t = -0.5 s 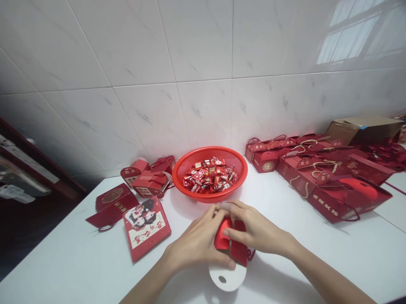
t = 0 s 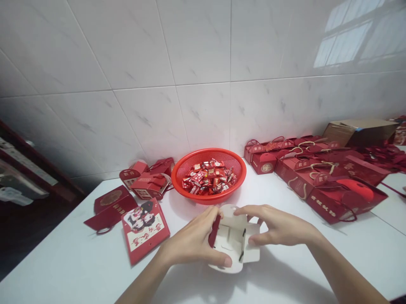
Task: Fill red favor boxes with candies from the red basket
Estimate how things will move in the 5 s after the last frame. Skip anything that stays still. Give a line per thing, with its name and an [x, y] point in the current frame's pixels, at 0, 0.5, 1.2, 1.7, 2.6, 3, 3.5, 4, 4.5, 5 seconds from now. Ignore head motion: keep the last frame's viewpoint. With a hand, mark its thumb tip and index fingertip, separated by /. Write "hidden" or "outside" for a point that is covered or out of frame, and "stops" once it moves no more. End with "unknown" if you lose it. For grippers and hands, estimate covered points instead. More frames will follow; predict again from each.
red favor box with cord handles: [231, 242] [229, 243] [222, 229] [218, 212] stops
handful of wrapped candies: hidden hidden hidden hidden hidden hidden [211, 162] [220, 165] [226, 167] [229, 165]
left hand: [232, 268]/[226, 226] [215, 229]/[212, 229] [215, 232]/[217, 216] [196, 176]/[203, 175] [196, 164]/[200, 164] [193, 171]/[200, 167] [209, 164]/[207, 163] [206, 163]/[208, 165] [200, 174]/[207, 164] [204, 176]/[203, 171]
right hand: [250, 243]/[234, 215] [251, 252]/[232, 215] [237, 212]/[225, 196] [221, 163]/[220, 165] [217, 169]/[216, 169] [216, 171]/[216, 170] [214, 165]/[214, 167] [218, 164]/[222, 169] [221, 156]/[222, 161] [223, 153]/[224, 159]

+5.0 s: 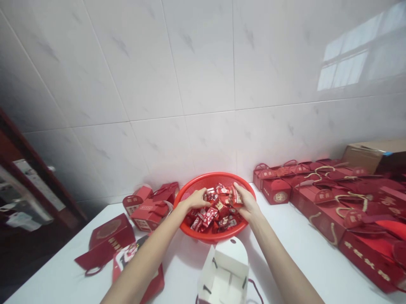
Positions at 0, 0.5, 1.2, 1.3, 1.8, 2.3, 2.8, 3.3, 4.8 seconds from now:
left hand: [210, 206]/[209, 199] [210, 198]/[213, 197] [210, 205]/[211, 202] [208, 202]/[210, 203] [212, 192]/[215, 195] [225, 190]/[227, 191] [204, 195]/[208, 194] [217, 215]/[222, 201] [228, 212]/[233, 210]

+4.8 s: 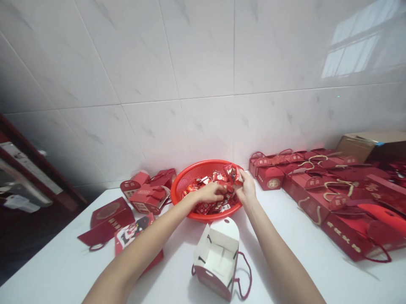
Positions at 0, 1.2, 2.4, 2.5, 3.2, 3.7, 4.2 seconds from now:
red favor box with cord handles: [217, 259] [217, 259] [210, 265] stops
handful of wrapped candies: [235, 176] [234, 179] [217, 251] [217, 260] [216, 266] stops
left hand: [222, 196]/[227, 195] [216, 223]/[204, 212] [193, 280]/[207, 239] [194, 280]/[208, 239] [194, 279]/[208, 236] [191, 286]/[211, 243] [192, 286]/[207, 250]
right hand: [237, 168]/[240, 171] [234, 169]/[235, 170] [211, 251]/[212, 261] [213, 257]/[210, 270] [215, 237]/[206, 240] [217, 257]/[220, 256] [215, 255]/[216, 255]

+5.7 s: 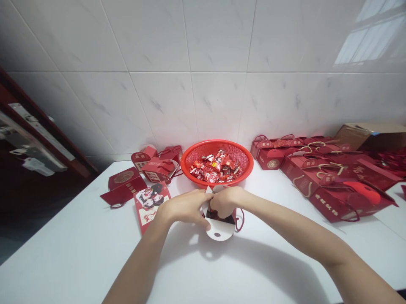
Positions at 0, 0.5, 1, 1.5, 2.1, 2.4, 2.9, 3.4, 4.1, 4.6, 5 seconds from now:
red favor box with cord handles: hidden hidden [222, 214] [225, 212] [224, 211] [224, 211] [228, 215] [234, 215] [247, 211] [248, 210] [281, 188]
right hand: [222, 215]/[221, 217] [225, 218]/[226, 220] [235, 215]/[229, 206] [228, 214]/[228, 182] [233, 206]/[227, 207] [240, 196]/[236, 200] [244, 204]/[245, 210] [236, 215]/[233, 210] [231, 197]/[238, 204] [245, 181]/[249, 188] [280, 157]/[284, 163]

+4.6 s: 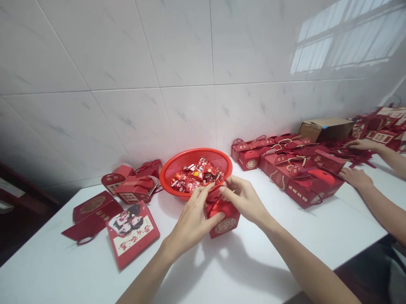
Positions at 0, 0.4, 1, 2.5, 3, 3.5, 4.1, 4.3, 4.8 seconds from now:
red favor box with cord handles: [222, 215] [254, 187] [256, 166] stops
red favor box with cord handles: [93, 216] [93, 216] [93, 216] hidden [206, 213] [209, 216] [211, 222] [213, 227] [211, 235]
left hand: [221, 211]/[216, 184] [218, 205]/[219, 197] [217, 205]/[219, 202] unknown
right hand: [219, 187]/[225, 192] [250, 158]/[256, 164] [255, 154]/[258, 154] [230, 180]/[226, 180] [211, 198]/[203, 182] [209, 210]/[204, 211] [213, 209]/[217, 212] [229, 218]/[220, 208] [230, 226]/[214, 210]

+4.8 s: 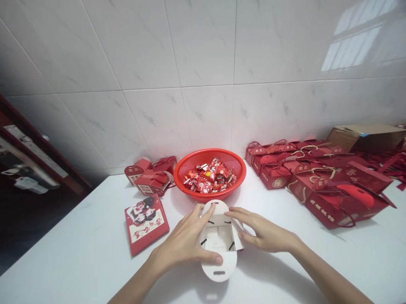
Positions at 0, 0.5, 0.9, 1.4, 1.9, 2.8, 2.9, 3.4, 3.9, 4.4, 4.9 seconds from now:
red favor box with cord handles: [219, 240] [218, 231] [216, 216] stops
red wrapped candy packet: hidden hidden hidden hidden [221, 160] [236, 152] stops
left hand: [221, 261]/[217, 202] [222, 243]/[210, 200] [209, 211]/[209, 201] [216, 178]/[223, 170] [220, 162]/[222, 162] [215, 177]/[211, 172] [210, 174]/[207, 169] [208, 173]/[210, 174] [215, 184]/[214, 181] [214, 177]/[211, 178] [215, 182]/[220, 173]
right hand: [240, 234]/[224, 214] [237, 223]/[223, 208] [234, 186]/[228, 186] [229, 155]/[229, 155] [226, 158]/[229, 154] [233, 154]/[234, 153] stops

